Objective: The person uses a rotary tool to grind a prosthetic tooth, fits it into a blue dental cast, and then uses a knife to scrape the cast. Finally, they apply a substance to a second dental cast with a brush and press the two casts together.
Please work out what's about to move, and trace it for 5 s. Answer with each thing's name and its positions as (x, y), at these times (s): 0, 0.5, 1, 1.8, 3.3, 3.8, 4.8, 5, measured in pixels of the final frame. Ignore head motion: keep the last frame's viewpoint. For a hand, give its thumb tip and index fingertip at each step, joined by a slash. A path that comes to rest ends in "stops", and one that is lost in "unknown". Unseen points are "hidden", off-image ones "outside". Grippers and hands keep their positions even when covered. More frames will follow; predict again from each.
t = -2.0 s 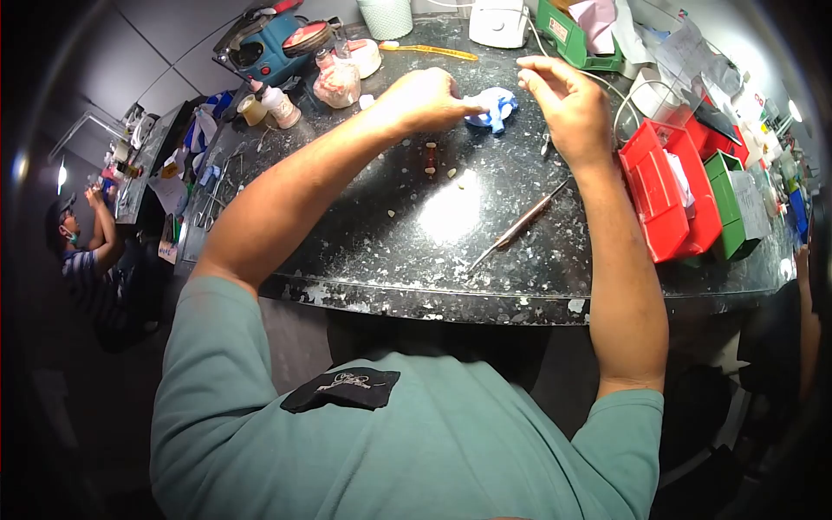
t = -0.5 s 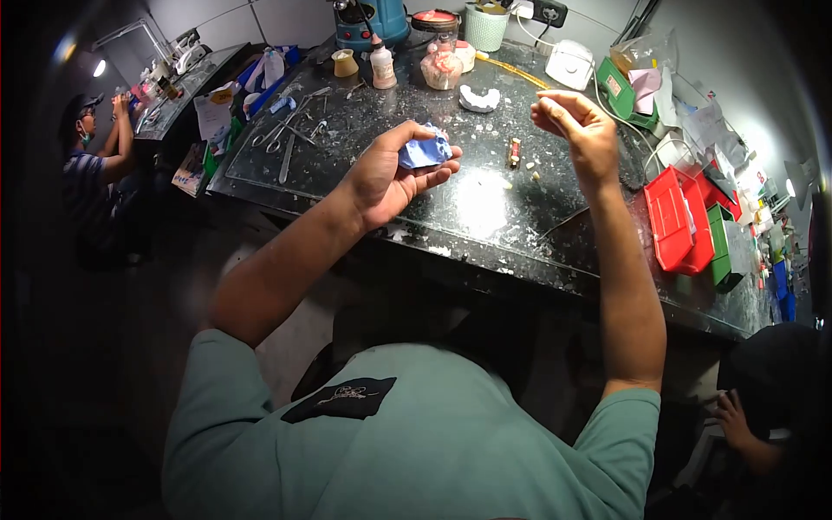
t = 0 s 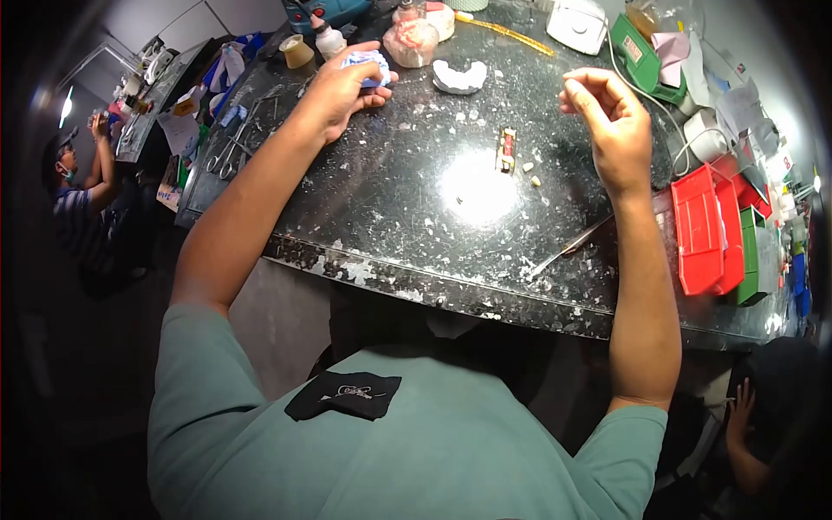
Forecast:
blue dental cast: (368, 69) (415, 80) (448, 131) (452, 169) (437, 92) (406, 79) (373, 54) (374, 53)
wax knife with brown handle: (575, 243) (575, 243) (575, 243) (575, 243) (579, 240) (664, 173) (469, 38) (482, 83)
small prosthetic tooth: (566, 81) (510, 88) (480, 117) (465, 150) hidden hidden hidden hidden
left hand: (380, 70)/(379, 45) (438, 89)/(452, 74) (423, 83)/(489, 109) (436, 105)/(496, 158) (413, 86)/(463, 66) (367, 68)/(427, 57) (343, 41)/(386, 36) (343, 40)/(383, 35)
right hand: (571, 84)/(567, 78) (534, 89)/(523, 76) (482, 139)/(486, 113) (479, 160)/(467, 136) (593, 192)/(613, 199) (682, 139)/(674, 110) (452, 30)/(462, 36) (450, 86)/(479, 72)

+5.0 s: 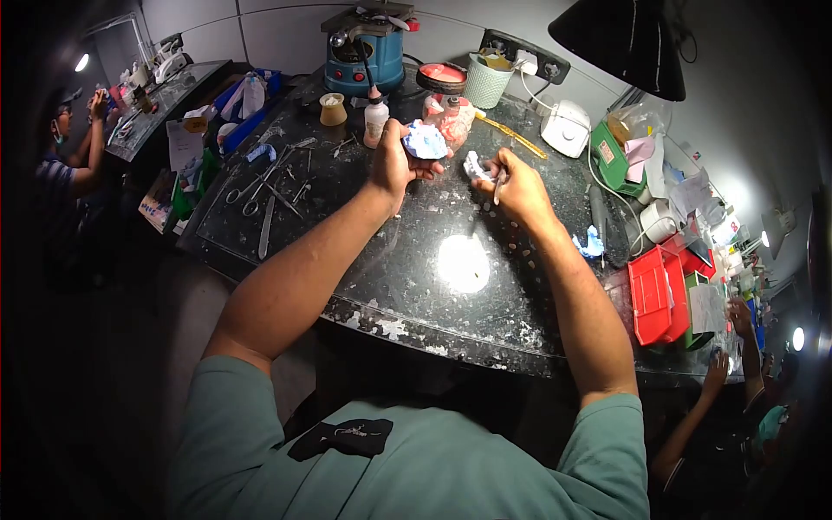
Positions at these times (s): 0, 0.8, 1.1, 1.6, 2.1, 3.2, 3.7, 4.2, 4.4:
blue dental cast: (425, 140) (401, 150) (401, 138) (433, 139) stops
wax knife with brown handle: (499, 182) (526, 100) (514, 91) (498, 98) (494, 98) (497, 93) stops
white dental cast: (478, 169) (499, 166) stops
left hand: (406, 122)/(432, 125) (385, 129)/(413, 145) (380, 119)/(412, 126) (439, 148)/(437, 120) stops
right hand: (473, 180)/(496, 171) (533, 93)/(515, 92) (532, 88)/(520, 84) (521, 98)/(509, 91) (512, 99)/(503, 94) (518, 86)/(511, 84) stops

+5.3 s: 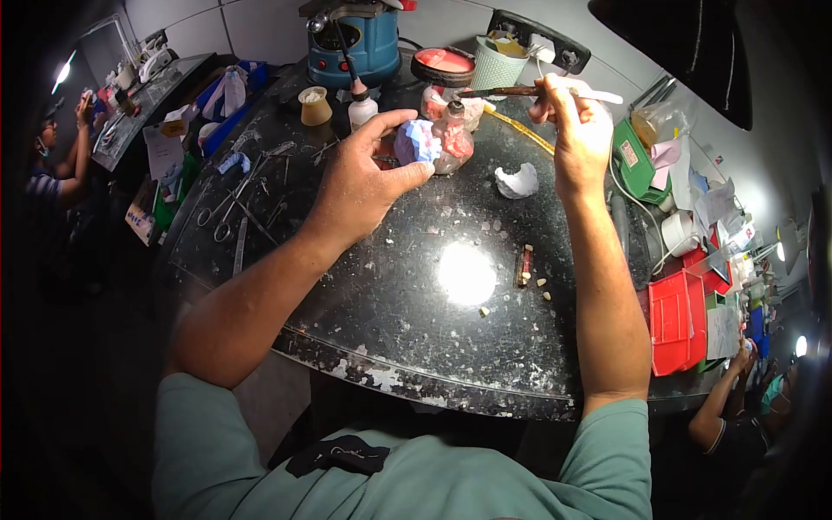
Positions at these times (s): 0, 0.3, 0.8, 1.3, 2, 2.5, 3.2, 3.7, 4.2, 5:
wax knife with brown handle: (524, 91) (524, 92) (512, 100) (504, 107) (504, 108) (507, 108) (506, 106) (517, 62) (511, 64) (509, 67)
right hand: (549, 82)/(538, 81) (549, 82)/(538, 80) (548, 76)/(532, 82) (531, 81)/(518, 92) (533, 82)/(519, 90) (536, 82)/(524, 92) (535, 79)/(522, 89) (554, 52)/(536, 56) (543, 53)/(522, 63) (540, 59)/(518, 62)

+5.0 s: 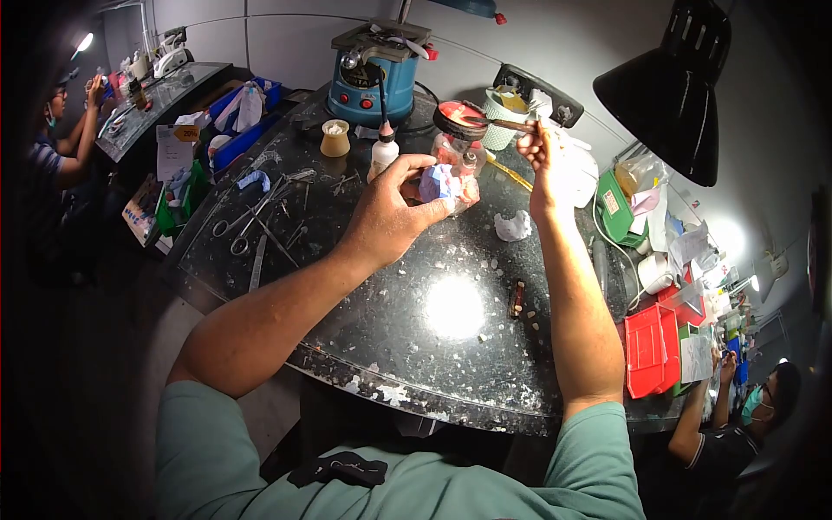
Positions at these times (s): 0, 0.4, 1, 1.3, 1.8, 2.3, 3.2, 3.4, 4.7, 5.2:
wax knife with brown handle: (517, 126) (517, 126) (515, 128) (514, 128) (514, 129) (514, 129) (511, 126) (511, 127) hidden (527, 154)

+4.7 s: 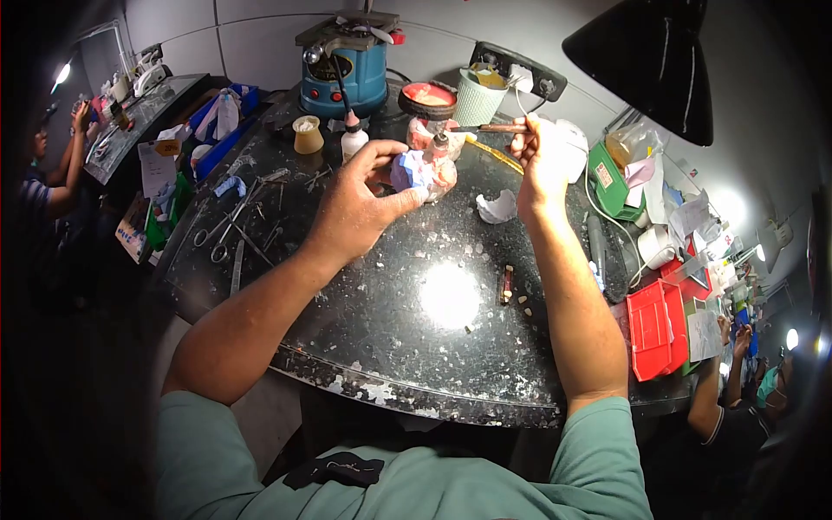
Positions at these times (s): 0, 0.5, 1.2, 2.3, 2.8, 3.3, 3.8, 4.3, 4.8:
wax knife with brown handle: hidden (503, 129) (486, 136) (476, 143) (477, 142) (477, 141) (484, 143) (486, 144) (496, 103)

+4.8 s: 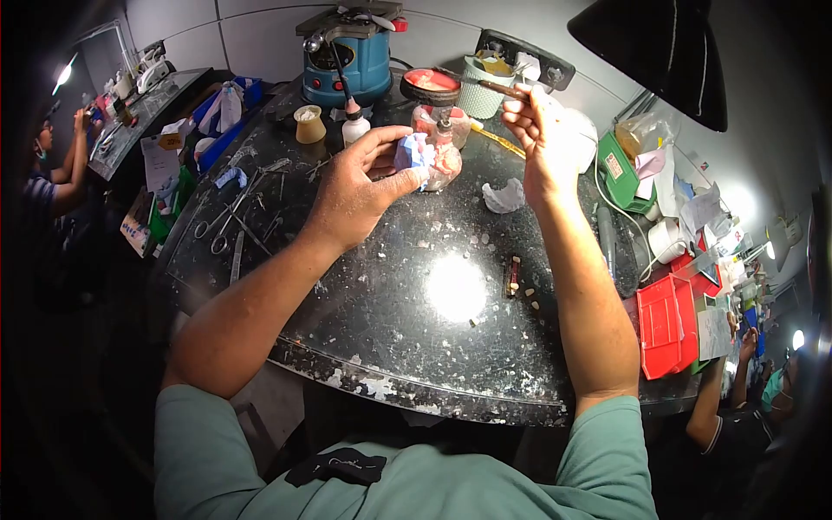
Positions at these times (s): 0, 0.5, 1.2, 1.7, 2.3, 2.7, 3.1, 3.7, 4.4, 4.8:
wax knife with brown handle: (501, 88) (488, 88) (488, 89) (488, 89) (488, 90) (487, 92) (508, 115) (507, 109) (491, 116) (488, 117)
right hand: (542, 90)/(517, 88) (518, 78)/(495, 83) (516, 80)/(494, 85) (517, 82)/(493, 87) (515, 84)/(494, 87) (518, 87)/(496, 88) (537, 101)/(517, 107) (538, 90)/(520, 99) (522, 79)/(506, 95) (519, 82)/(502, 101)

